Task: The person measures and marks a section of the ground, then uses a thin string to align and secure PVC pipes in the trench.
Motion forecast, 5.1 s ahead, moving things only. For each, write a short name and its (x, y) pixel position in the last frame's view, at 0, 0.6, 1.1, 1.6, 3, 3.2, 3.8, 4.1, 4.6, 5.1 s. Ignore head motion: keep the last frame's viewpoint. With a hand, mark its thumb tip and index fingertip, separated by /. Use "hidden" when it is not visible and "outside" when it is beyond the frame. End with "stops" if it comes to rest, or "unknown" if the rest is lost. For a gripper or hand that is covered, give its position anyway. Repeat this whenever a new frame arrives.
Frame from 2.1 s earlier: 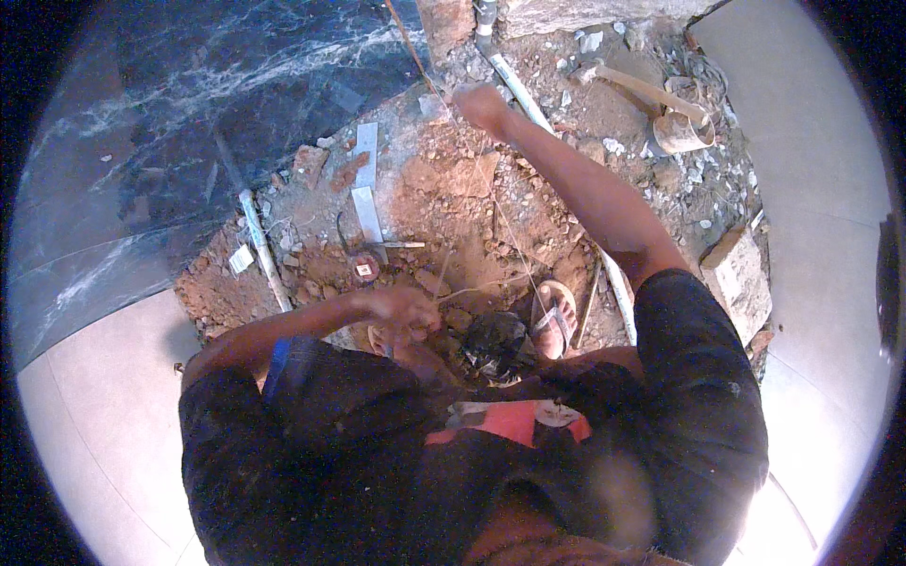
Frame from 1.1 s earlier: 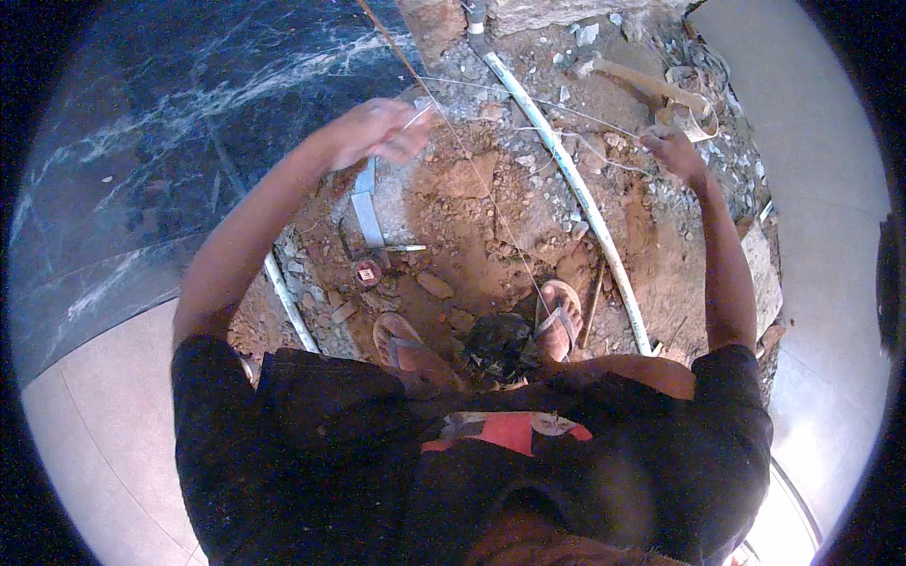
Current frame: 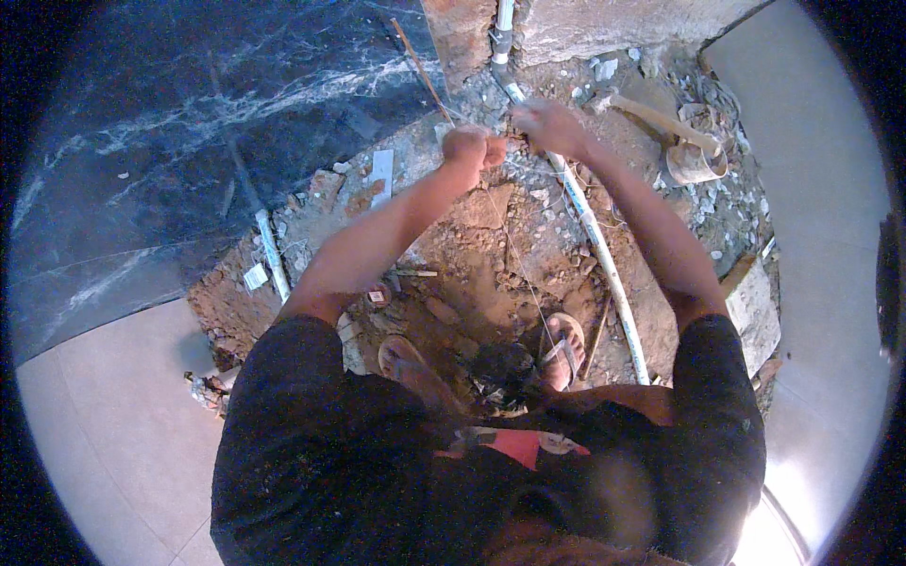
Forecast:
thin white string: (498, 212) (506, 242) (511, 242) (506, 244) (514, 246) stops
left hand: (485, 130)/(495, 136) (456, 137)/(458, 140) (434, 109)/(439, 110) (434, 109)/(437, 113) (448, 117)/(452, 124) (452, 123)/(455, 129) (452, 124)/(455, 138) (454, 118)/(454, 131) (442, 109)/(445, 106) (444, 91)/(458, 99)
right hand: (518, 124)/(518, 116) (457, 120)/(463, 118) (450, 139)/(458, 140) (461, 135)/(462, 132) (474, 142)/(473, 140) (475, 143)/(476, 142) (476, 144)/(479, 143) (486, 141)/(485, 140) (498, 128)/(505, 128) (498, 87)/(507, 93)

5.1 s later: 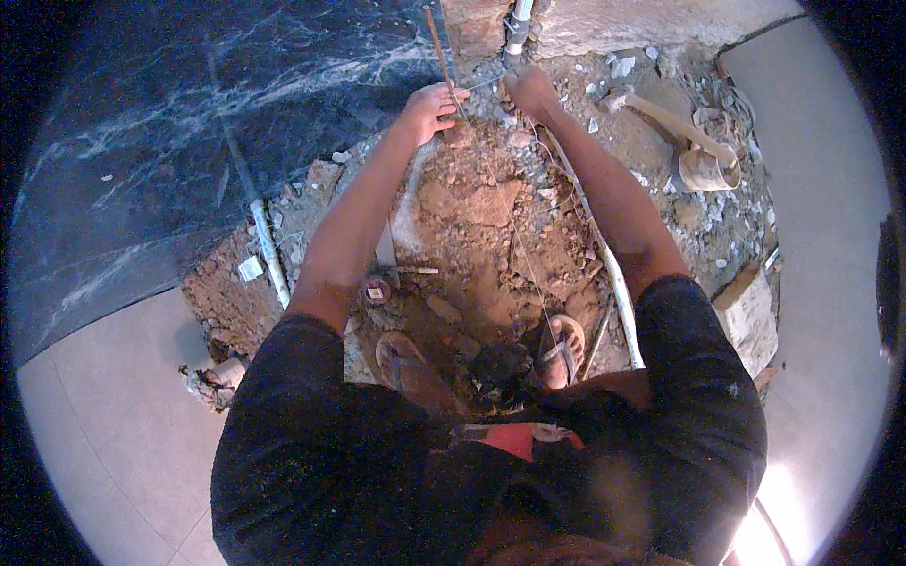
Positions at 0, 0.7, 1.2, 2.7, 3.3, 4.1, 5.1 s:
left hand: (449, 82)/(463, 91) (430, 93)/(434, 97) (413, 113)/(415, 120) (452, 100)/(460, 114) (452, 105)/(460, 102) (444, 124)/(445, 118) (457, 109)/(461, 116)
right hand: (505, 80)/(514, 86) (470, 99)/(477, 96) (465, 102)/(468, 97) (466, 110)/(475, 107) (443, 136)/(460, 117) (452, 117)/(460, 122) (466, 113)/(477, 113)

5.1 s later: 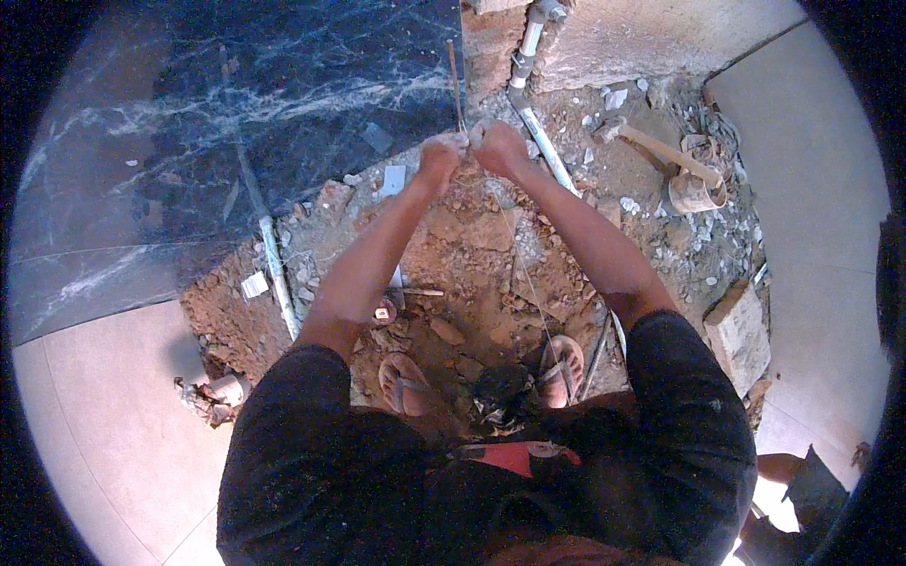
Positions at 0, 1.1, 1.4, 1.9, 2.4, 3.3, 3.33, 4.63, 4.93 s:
thin white string: (522, 263) (514, 248) (518, 246) (520, 244) (518, 246) (515, 248) (516, 248) (514, 250) (523, 253)
left hand: (463, 137)/(466, 144) (461, 143)/(460, 147) (455, 143)/(460, 146) (460, 147)/(461, 142) (462, 142)/(465, 141) (464, 143)/(464, 141) (463, 143)/(464, 142) (422, 129)/(423, 128) (429, 132)/(432, 125)
right hand: (473, 140)/(482, 141) (468, 138)/(482, 148) (462, 134)/(472, 137) (467, 138)/(478, 140) (470, 131)/(478, 130) (484, 122)/(474, 126) (487, 120)/(476, 123) (489, 96)/(489, 101) (485, 100)/(485, 102)

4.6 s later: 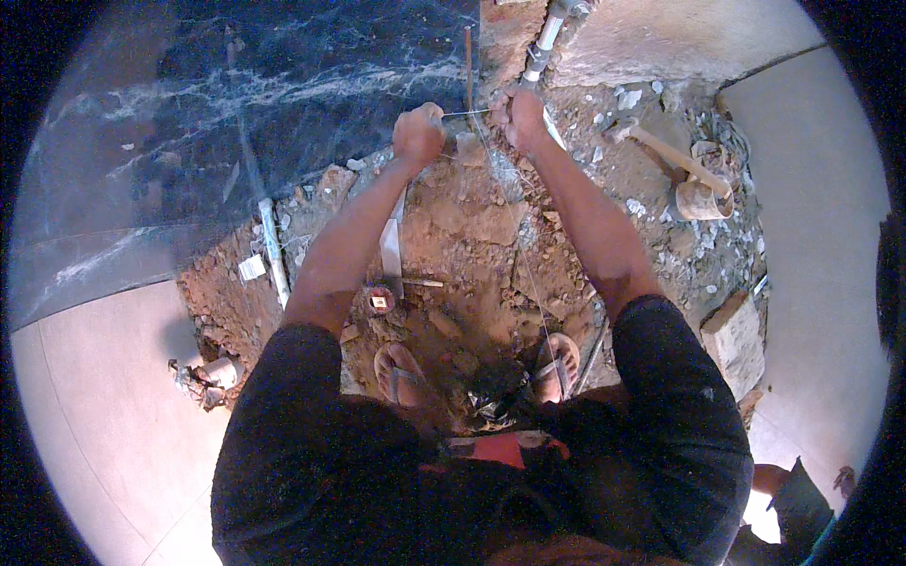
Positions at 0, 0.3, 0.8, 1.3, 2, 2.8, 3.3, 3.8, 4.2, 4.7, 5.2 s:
thin white string: (521, 246) (513, 252) (489, 284) (505, 295) (503, 280) (508, 251) (501, 250) (502, 246) (506, 248) (512, 243) (510, 255)
left hand: (437, 117)/(438, 116) (444, 120)/(447, 113) (436, 118)/(435, 115) (436, 123)/(437, 119) (469, 117)/(474, 119) (467, 116)/(480, 123) (473, 126)/(476, 120) (455, 117)/(456, 119) (465, 115)/(460, 120) (474, 133)/(462, 125) (470, 136)/(473, 137)
right hand: (508, 89)/(508, 94) (503, 92)/(504, 94) (485, 116)/(494, 109) (482, 127)/(484, 120) (464, 129)/(476, 125) (485, 121)/(494, 128) (487, 129)/(486, 131) (494, 119)/(500, 123) (490, 115)/(497, 116) (489, 113)/(500, 110) (475, 123)/(492, 124)

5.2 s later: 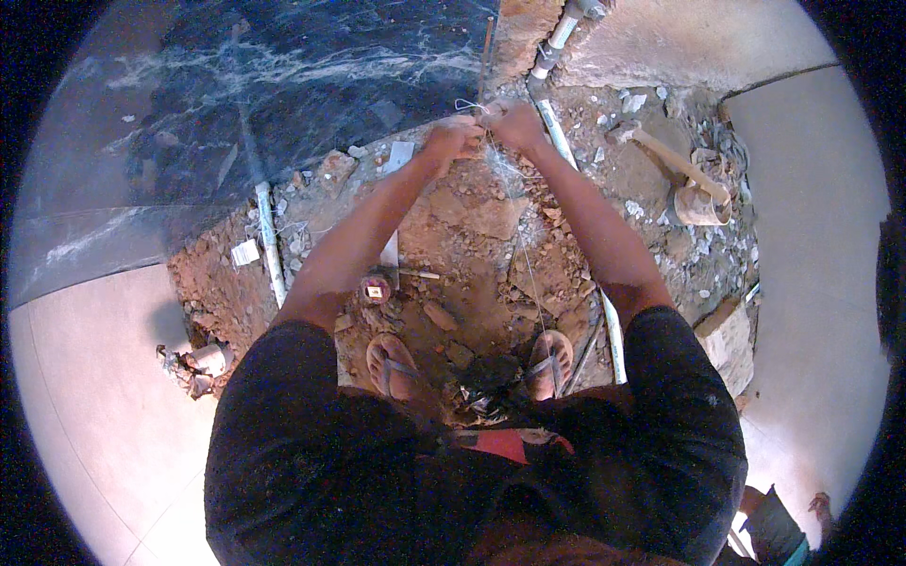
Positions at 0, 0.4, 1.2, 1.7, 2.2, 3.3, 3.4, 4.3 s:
thin white string: (522, 243) (528, 247) (546, 481) stops
crumpled black plastic bag: (488, 385) (488, 385) (488, 385) (488, 385) (488, 385) (502, 398) (522, 410) (671, 324)
left hand: (475, 129)/(477, 130) (491, 145)/(490, 147) (419, 297)/(421, 292) outside/(398, 555) outside/(380, 564) outside/(363, 540) outside/(364, 539) (379, 562)/(362, 528)
right hand: (480, 116)/(497, 118) (508, 112)/(506, 122) (623, 99)/(631, 89) (770, 328)/(761, 323) (535, 561)/(537, 553) (506, 432)/(503, 420) (527, 439)/(525, 424) (628, 382)/(624, 389)

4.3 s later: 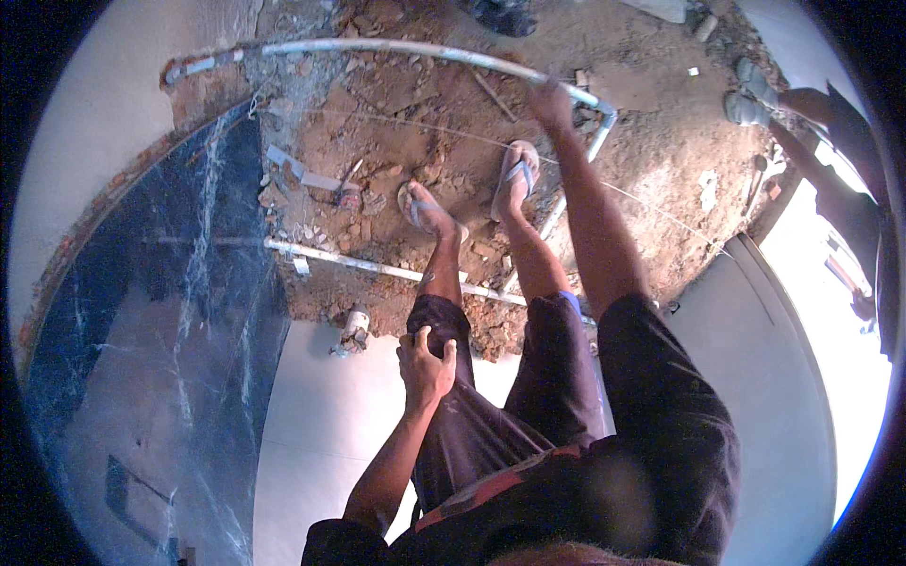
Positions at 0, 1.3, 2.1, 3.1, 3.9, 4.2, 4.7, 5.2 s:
left hand: (450, 343)/(427, 329) (321, 301)/(302, 279) (691, 220)/(674, 176) unknown
right hand: (525, 80)/(540, 82) (547, 411)/(544, 400) (633, 382)/(630, 373) (685, 314)/(680, 309) (733, 296)/(740, 295) (728, 223)/(735, 212) (763, 218)/(757, 210) (779, 313)/(776, 304)

